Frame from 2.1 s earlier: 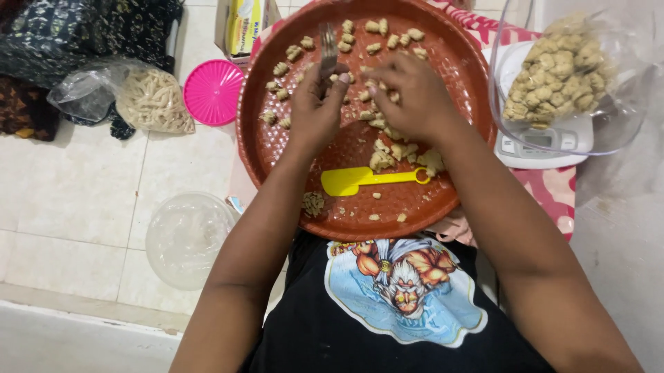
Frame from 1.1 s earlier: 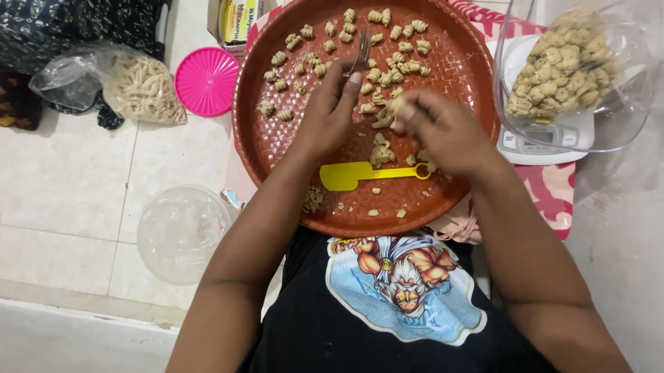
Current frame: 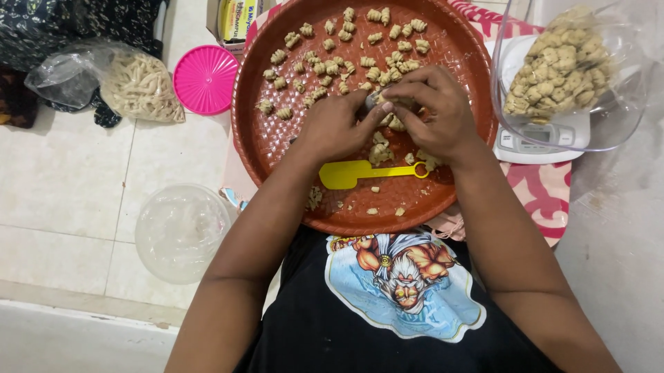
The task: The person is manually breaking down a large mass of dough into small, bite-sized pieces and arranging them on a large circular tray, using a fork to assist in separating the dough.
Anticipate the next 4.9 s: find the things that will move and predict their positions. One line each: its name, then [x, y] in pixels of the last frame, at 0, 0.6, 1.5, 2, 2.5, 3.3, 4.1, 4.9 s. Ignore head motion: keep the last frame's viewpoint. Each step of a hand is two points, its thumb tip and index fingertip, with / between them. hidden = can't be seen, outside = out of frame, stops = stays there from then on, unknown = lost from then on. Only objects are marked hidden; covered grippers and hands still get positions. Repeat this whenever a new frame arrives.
metal fork: [370, 102] [371, 104] [376, 109] [377, 110] [376, 110] [377, 105] [383, 107] [386, 107]
small dough piece: [383, 100] [383, 102] [386, 105] [387, 107] [386, 108] [390, 101] [395, 103] [399, 103]
left hand: [389, 106]/[369, 122] [383, 109]/[367, 125] [390, 121]/[371, 127] [389, 121]/[365, 131] [391, 121]/[368, 129] [389, 112]/[368, 123] [391, 122]/[377, 130] [397, 124]/[381, 128]
right hand: [390, 106]/[388, 92] [393, 104]/[388, 91] [390, 98]/[410, 117] [395, 91]/[411, 123] [395, 99]/[400, 117] [431, 69]/[424, 82] [395, 100]/[397, 102] [394, 94]/[405, 112]

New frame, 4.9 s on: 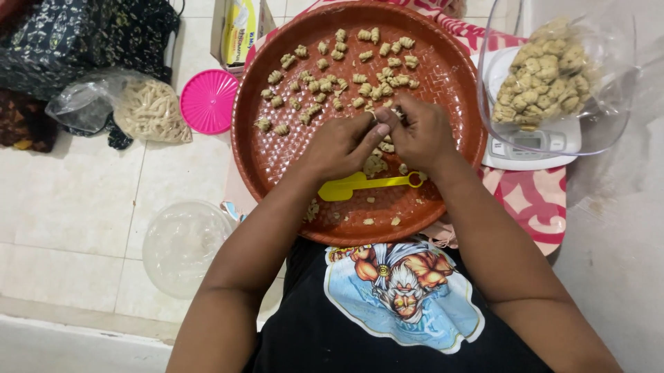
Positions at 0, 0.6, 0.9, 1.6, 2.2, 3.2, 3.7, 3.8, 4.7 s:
metal fork: [373, 120] [381, 125] [378, 127] [380, 125] [381, 124] [379, 119] [371, 107] [371, 105] [348, 99]
small dough piece: [386, 116] [392, 122] [393, 122] [379, 127] [391, 123] [395, 111] [382, 94] [380, 88] [357, 79]
left hand: [384, 136]/[371, 141] [387, 131]/[379, 141] [397, 136]/[385, 124] [381, 133]/[376, 155] [393, 137]/[384, 140] [383, 126]/[384, 133] [370, 113]/[379, 120] [369, 110]/[378, 113] [348, 105]/[361, 109]
right hand: [381, 108]/[394, 124] [394, 100]/[398, 135] [407, 96]/[406, 135] [382, 126]/[381, 119] [399, 104]/[396, 128] [430, 92]/[404, 121] [397, 108]/[395, 81] [396, 106]/[394, 80] [376, 105]/[379, 50]

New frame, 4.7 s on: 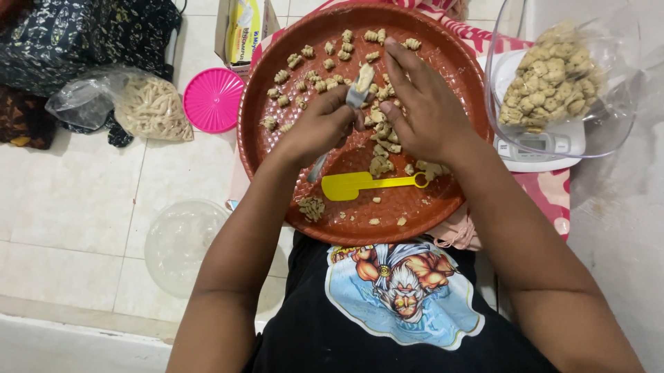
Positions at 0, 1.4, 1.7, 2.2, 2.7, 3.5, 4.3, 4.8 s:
metal fork: [355, 99] [349, 117] [350, 117] [351, 117] [352, 117] [360, 127] [355, 117] [319, 87]
small dough piece: [364, 79] [362, 103] [365, 100] [369, 96] [374, 91] [395, 91] [422, 82] [436, 78]
left hand: [354, 106]/[367, 110] [348, 123]/[365, 107] [345, 128]/[362, 113] [346, 127]/[363, 109] [347, 127]/[365, 109] [359, 128]/[375, 118] [353, 118]/[366, 105] [317, 95]/[329, 84]
right hand: [382, 105]/[387, 50] [380, 131]/[350, 111] [380, 125]/[363, 97] [379, 127]/[359, 98] [386, 123]/[371, 79] [398, 100]/[396, 83] [414, 97]/[427, 74] [382, 125]/[386, 103]

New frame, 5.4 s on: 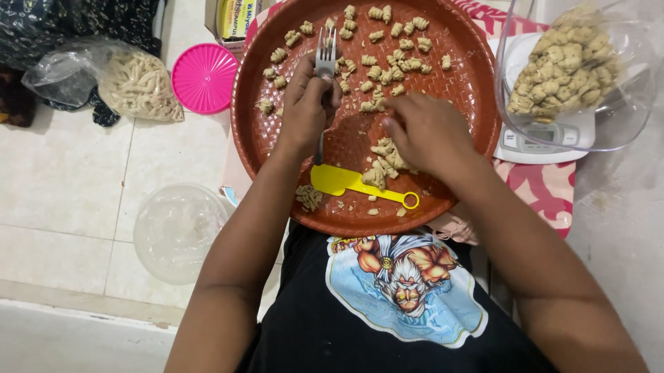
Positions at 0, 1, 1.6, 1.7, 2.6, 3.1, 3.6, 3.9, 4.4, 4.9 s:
metal fork: [325, 68] [339, 72] [348, 81] [348, 81] [354, 86] [355, 87] [363, 90] [356, 88] [344, 89] [347, 91]
small dough piece: hidden hidden hidden hidden hidden hidden hidden [376, 91] [373, 96] [384, 106]
left hand: [324, 78]/[334, 70] [336, 82]/[347, 64] [345, 90]/[357, 76] [344, 91]/[357, 77] [349, 94]/[365, 78] [350, 96]/[366, 77] [361, 105]/[374, 96] [380, 97]/[378, 86] [378, 102]/[376, 97] [384, 106]/[378, 102]
right hand: [383, 121]/[383, 103] [438, 97]/[441, 89] [446, 130]/[435, 116] [439, 132]/[431, 124] [415, 122]/[411, 118] [405, 130]/[399, 123] [402, 114]/[405, 101] [383, 92]/[380, 85] [385, 105]/[377, 99] [386, 106]/[384, 98]

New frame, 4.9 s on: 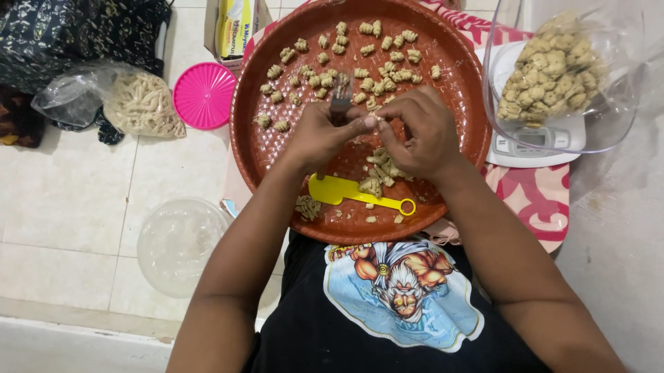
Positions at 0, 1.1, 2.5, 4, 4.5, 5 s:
metal fork: [339, 107] [349, 105] [354, 101] [360, 109] stops
small dough piece: [376, 119] [385, 112] [394, 104] [400, 102] [398, 103] [402, 95]
left hand: [375, 120]/[370, 116] [380, 108]/[372, 123] [350, 107]/[351, 105] [358, 117]/[355, 114] stops
right hand: [378, 119]/[376, 112] [380, 117]/[385, 110] [386, 103]/[390, 100] [393, 100]/[392, 102] [388, 105]/[385, 97] [407, 92]/[401, 117]

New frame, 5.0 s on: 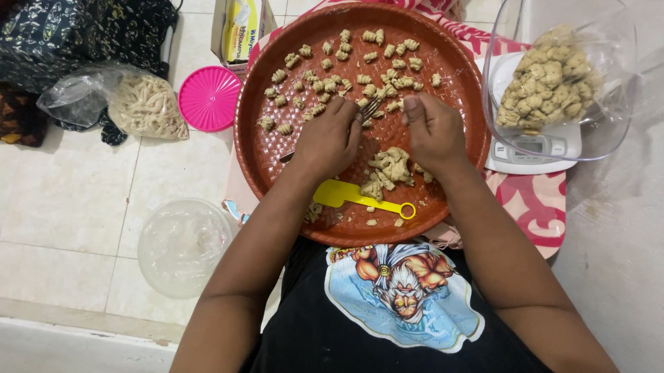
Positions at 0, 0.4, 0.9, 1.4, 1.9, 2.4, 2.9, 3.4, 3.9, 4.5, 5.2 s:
metal fork: [363, 114] [363, 114] [361, 119] [367, 128] [368, 129] [370, 128] [374, 126] [375, 130] [375, 132] [376, 134] [362, 102]
small dough piece: [405, 101] [408, 95] [412, 88] [377, 124] [380, 127] [381, 129] [388, 123] [389, 128] [390, 129] [392, 133] [378, 86]
left hand: [361, 123]/[357, 119] [361, 122]/[356, 121] [356, 121]/[353, 127] [365, 133]/[363, 137] [378, 131]/[373, 141] [384, 138]/[379, 137] [388, 131]/[363, 152] [390, 141]/[366, 156] [389, 134]/[365, 156] [385, 128]/[364, 161] [356, 92]/[366, 124]
right hand: [410, 98]/[403, 121] [403, 102]/[396, 121] [417, 88]/[408, 72] [384, 124]/[379, 115] [380, 132]/[375, 119] [386, 118]/[389, 139] [393, 108]/[390, 135] [397, 109]/[391, 141] [400, 108]/[396, 143] [401, 111]/[399, 146] [412, 103]/[394, 73]

